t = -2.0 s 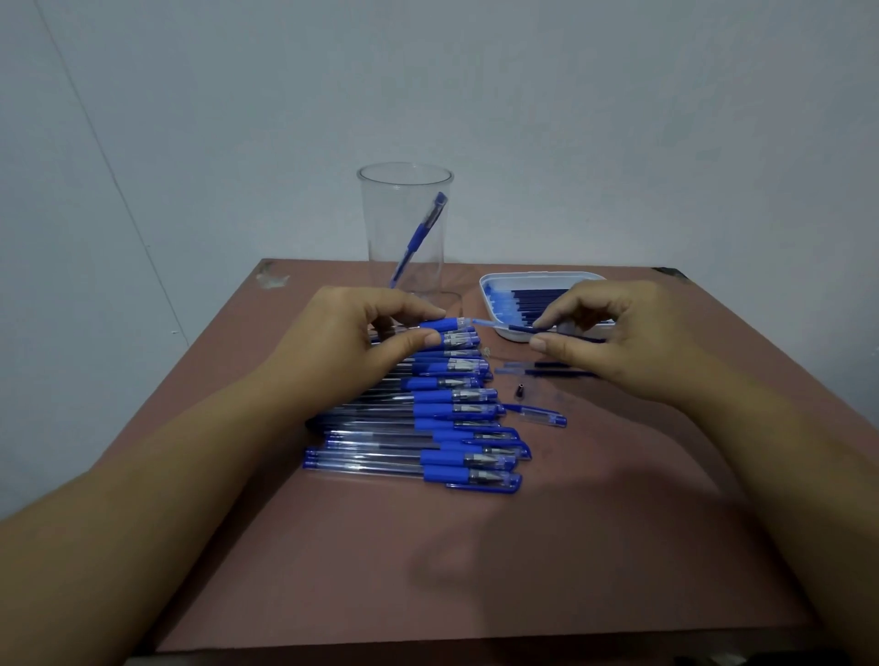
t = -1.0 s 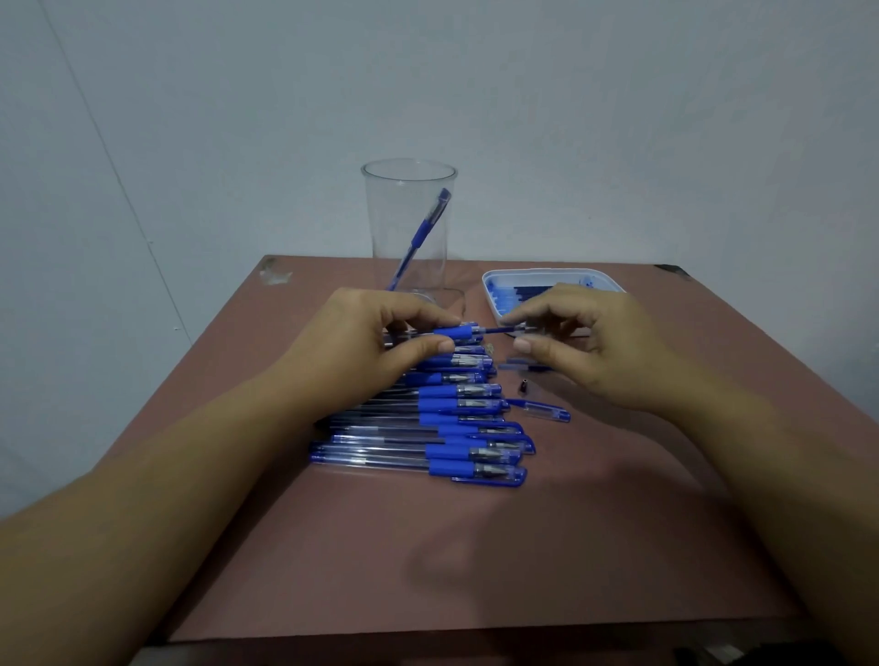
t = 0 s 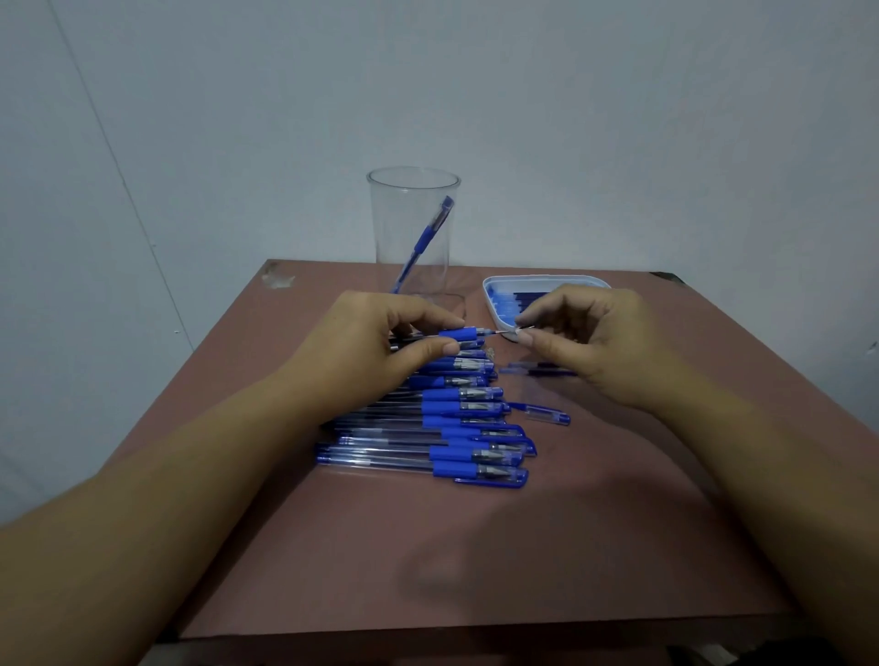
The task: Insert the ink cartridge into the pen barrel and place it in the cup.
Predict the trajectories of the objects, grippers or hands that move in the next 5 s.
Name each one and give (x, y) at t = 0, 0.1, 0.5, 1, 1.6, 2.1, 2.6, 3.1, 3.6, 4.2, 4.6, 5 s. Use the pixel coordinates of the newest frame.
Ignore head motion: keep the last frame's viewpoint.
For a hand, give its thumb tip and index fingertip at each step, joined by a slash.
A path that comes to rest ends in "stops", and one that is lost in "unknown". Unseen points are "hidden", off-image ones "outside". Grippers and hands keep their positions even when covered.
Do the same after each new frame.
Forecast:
blue gel pen: (437, 336) (437, 337) (443, 342) (445, 339) (445, 340) (445, 342) (446, 343) (444, 335) (455, 346) (457, 307) (504, 132) (422, 233)
clear pen cap with blue clip: (543, 412) (543, 412) (543, 412) (543, 412) (543, 412) (543, 412) (543, 412) (546, 390) (519, 342) (515, 295) (569, 110) hidden
left hand: (461, 346)/(474, 324) (463, 346)/(476, 325) (465, 350)/(483, 327) (466, 347)/(480, 325) (467, 349)/(482, 328) (469, 349)/(481, 327) (467, 345)/(478, 320) (459, 337)/(463, 319) (471, 353)/(479, 328) (467, 317)/(465, 284) (402, 276)/(379, 164) (405, 274)/(382, 172)
right hand: (517, 342)/(518, 328) (511, 342)/(512, 327) (500, 345)/(501, 329) (488, 352)/(487, 319) (490, 353)/(489, 317) (495, 342)/(494, 336) (491, 347)/(497, 340) (540, 403)/(544, 394) (508, 358)/(515, 342) (498, 307)/(500, 289) (553, 118)/(594, 91) (446, 175)/(442, 179)

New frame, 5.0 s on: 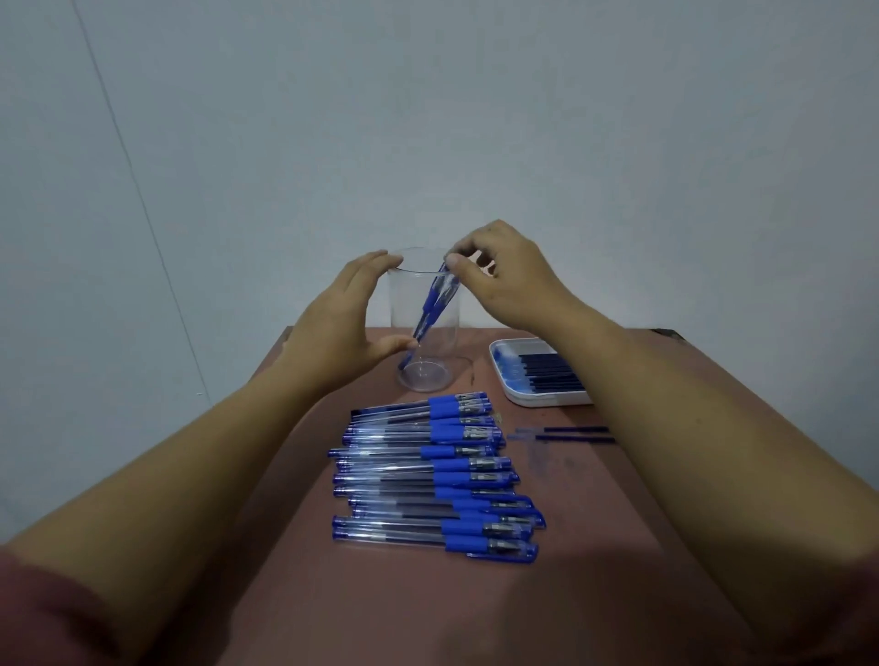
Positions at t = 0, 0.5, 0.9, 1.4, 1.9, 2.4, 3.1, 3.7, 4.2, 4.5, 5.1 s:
blue gel pen: hidden (430, 437) (430, 437) (443, 441) (453, 438) (485, 414) (469, 424) (445, 423) (446, 432) stops
clear pen cap with blue clip: hidden hidden hidden hidden (509, 432) (540, 408) (520, 416) (543, 448) (536, 486) stops
left hand: (415, 346)/(395, 256) (446, 396)/(412, 316) (462, 491)/(435, 408) (462, 487)/(437, 408) (462, 480)/(437, 397) (501, 416)/(498, 389) (486, 420)/(501, 397) (470, 427)/(471, 414) (467, 428)/(472, 418) (469, 430)/(477, 416) (474, 431)/(483, 414)
right hand: (451, 259)/(448, 261) (483, 393)/(475, 386) (481, 443)/(475, 430) (477, 447)/(472, 430) (494, 427)/(484, 419) (534, 398)/(534, 393) (516, 411)/(517, 408) (539, 447)/(544, 441) (518, 416)/(505, 417) (504, 424)/(499, 418) (496, 431)/(498, 408)

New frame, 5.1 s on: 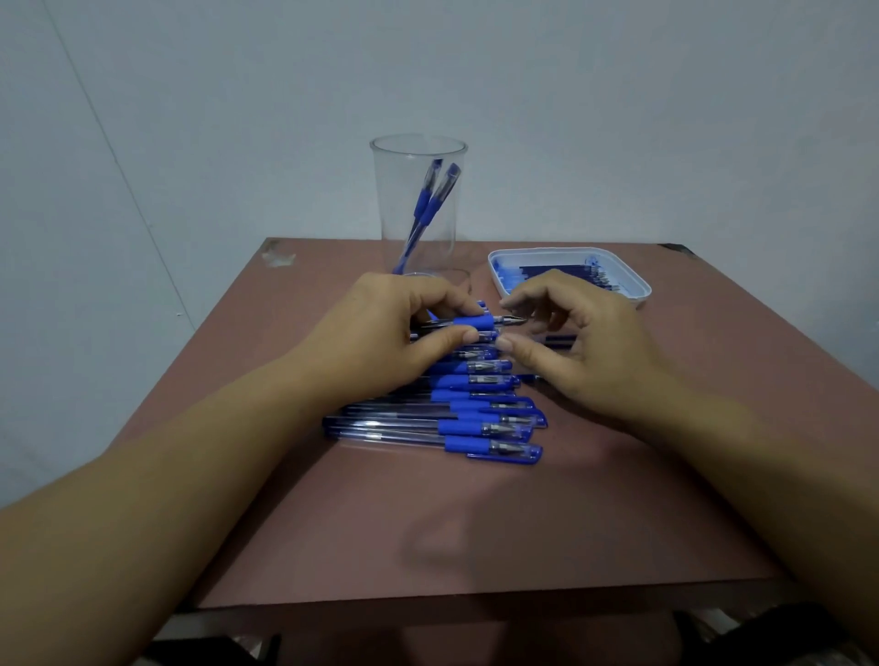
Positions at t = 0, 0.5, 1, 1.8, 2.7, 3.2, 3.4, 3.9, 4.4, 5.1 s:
blue gel pen: (450, 323) (450, 322) (449, 321) (450, 324) (443, 318) (443, 318) (441, 320) (435, 311) (423, 302) (417, 299)
metal pen tip: (512, 320) (511, 318) (511, 319) (505, 323) (513, 362) stops
blue ink cartridge: hidden hidden hidden hidden (534, 338) (552, 331) (550, 334) (577, 319) (586, 344) (567, 333)
left hand: (474, 332)/(484, 314) (473, 331)/(481, 310) (472, 328)/(481, 309) (472, 332)/(482, 315) (466, 327)/(474, 310) (466, 327)/(474, 312) (467, 330)/(475, 314) (454, 320)/(464, 304) (441, 310)/(449, 294) (432, 307)/(440, 288)
right hand: (499, 333)/(502, 306) (501, 333)/(502, 309) (508, 324)/(506, 307) (505, 327)/(501, 314) (529, 313)/(528, 302) (532, 320)/(527, 296) (513, 322)/(500, 306) (551, 307)/(542, 300) (567, 335)/(562, 329) (548, 285)/(541, 280)

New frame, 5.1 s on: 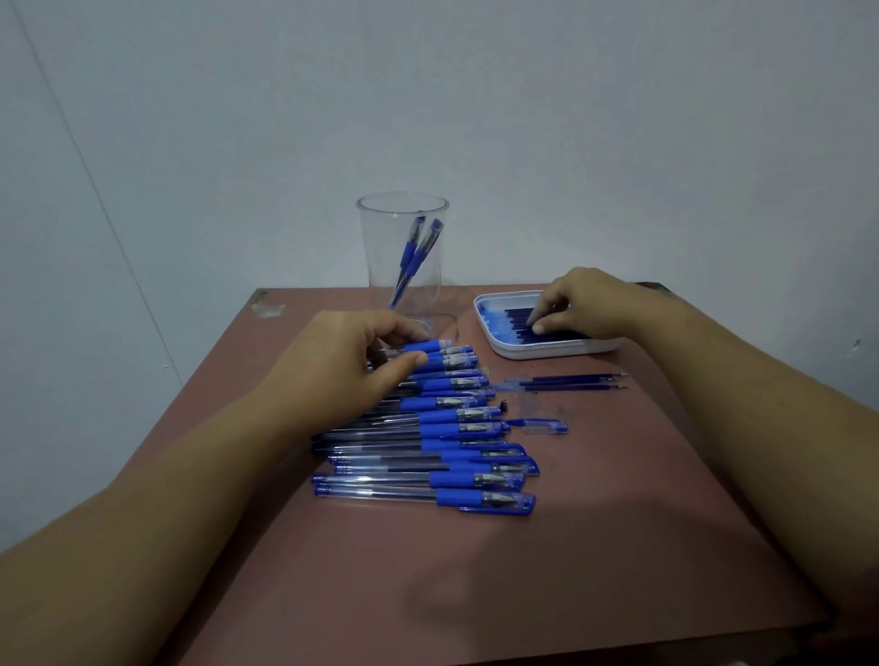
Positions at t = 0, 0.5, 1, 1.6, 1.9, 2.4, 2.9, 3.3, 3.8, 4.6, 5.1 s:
blue gel pen: (405, 349) (405, 347) (407, 345) (409, 357) (406, 362) (404, 354) (405, 357) (417, 369) (414, 361) stops
metal pen tip: (503, 406) (503, 406) (503, 406) (503, 406) (503, 406) (503, 406) (503, 406) (503, 406) (503, 406) (502, 405) (489, 355)
blue ink cartridge: (547, 324) (539, 306) (519, 347) (525, 355) (536, 357) (532, 346) (526, 352) (513, 367) (497, 357) hidden hidden
left hand: (420, 356)/(428, 337) (423, 354)/(430, 337) (427, 351)/(435, 335) (433, 364)/(443, 345) (432, 370)/(445, 348) (427, 361)/(436, 341) (431, 362)/(437, 348) (442, 375)/(451, 357) (438, 368)/(447, 348) stops
right hand: (533, 328)/(526, 323) (533, 310)/(529, 304) (521, 365)/(517, 350) (522, 365)/(514, 356) (523, 365)/(516, 357) (525, 352)/(523, 348) (522, 356)/(517, 352) (501, 378)/(491, 365) (499, 370)/(476, 350) (495, 411)/(483, 400) (488, 365)/(488, 351)

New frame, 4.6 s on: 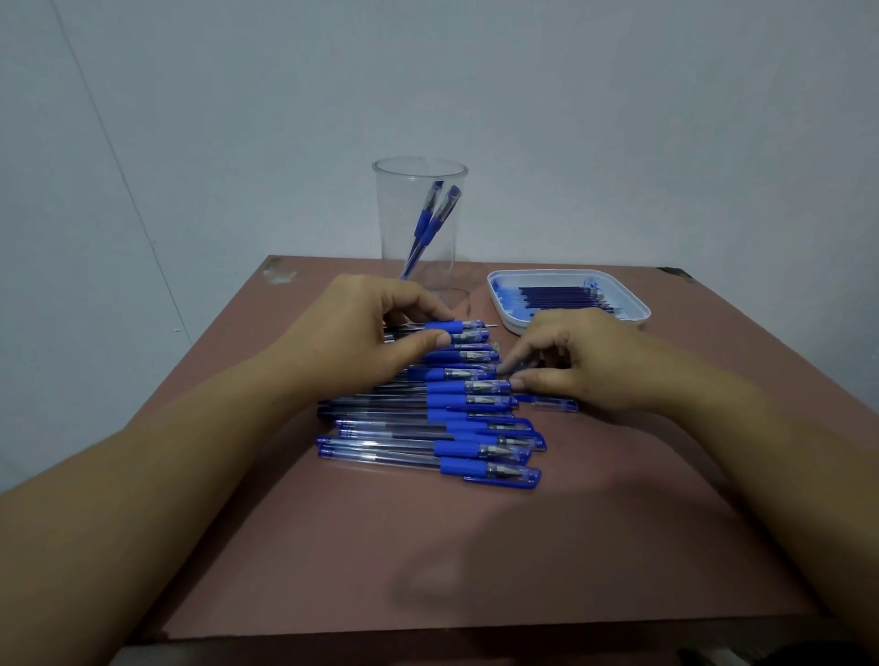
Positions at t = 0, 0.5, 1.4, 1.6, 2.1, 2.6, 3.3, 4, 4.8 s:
blue gel pen: (422, 327) (426, 329) (433, 330) (436, 330) (436, 331) (437, 332) (425, 325) (445, 331) (501, 156)
clear pen cap with blue clip: (549, 402) (549, 402) (549, 402) (549, 402) (549, 402) (549, 402) (540, 364) (503, 327) (570, 131)
metal pen tip: (511, 380) (501, 327) (492, 328) (496, 328) (495, 329) (496, 330) (485, 322) hidden hidden
left hand: (446, 337)/(457, 318) (451, 337)/(461, 318) (460, 338)/(470, 318) (460, 338)/(470, 318) (461, 338)/(470, 319) (461, 340)/(473, 320) (451, 337)/(461, 317) (464, 340)/(467, 316) (409, 266)/(380, 155)
right hand: (504, 385)/(492, 374) (500, 337)/(501, 322) (485, 330)/(481, 321) (484, 339)/(482, 313) (485, 338)/(475, 310) (487, 340)/(482, 322) (538, 383)/(535, 371) (488, 337)/(480, 322) (551, 136)/(597, 114)

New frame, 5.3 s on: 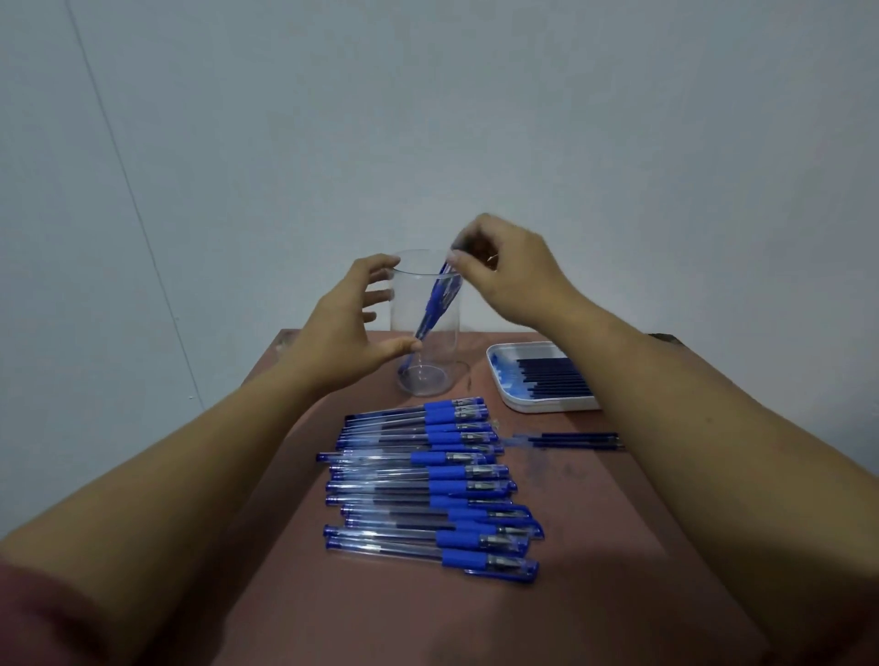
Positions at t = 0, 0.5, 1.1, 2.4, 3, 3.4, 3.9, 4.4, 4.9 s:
blue gel pen: (434, 302) (430, 324) stops
blue gel pen: (416, 408) (416, 408) (425, 423) (447, 485) (440, 516) (453, 508) (452, 507) (439, 508) (436, 508)
clear pen cap with blue clip: hidden hidden (469, 407) (523, 411) (547, 482) (529, 477) stops
left hand: (423, 349)/(397, 259) (457, 404)/(415, 315) (471, 489)/(440, 408) (461, 422)/(492, 409) (470, 446)/(483, 413) (479, 456)/(494, 415) (476, 451)/(490, 428) (471, 438)/(485, 408) (474, 445)/(485, 409)
right hand: (450, 254)/(456, 251) (479, 361)/(472, 352) (478, 408)/(476, 405) (531, 402)/(530, 400) (559, 497)/(565, 487) (502, 431)/(498, 437) (501, 431)/(497, 422) (491, 435)/(488, 414) (495, 430)/(493, 424)

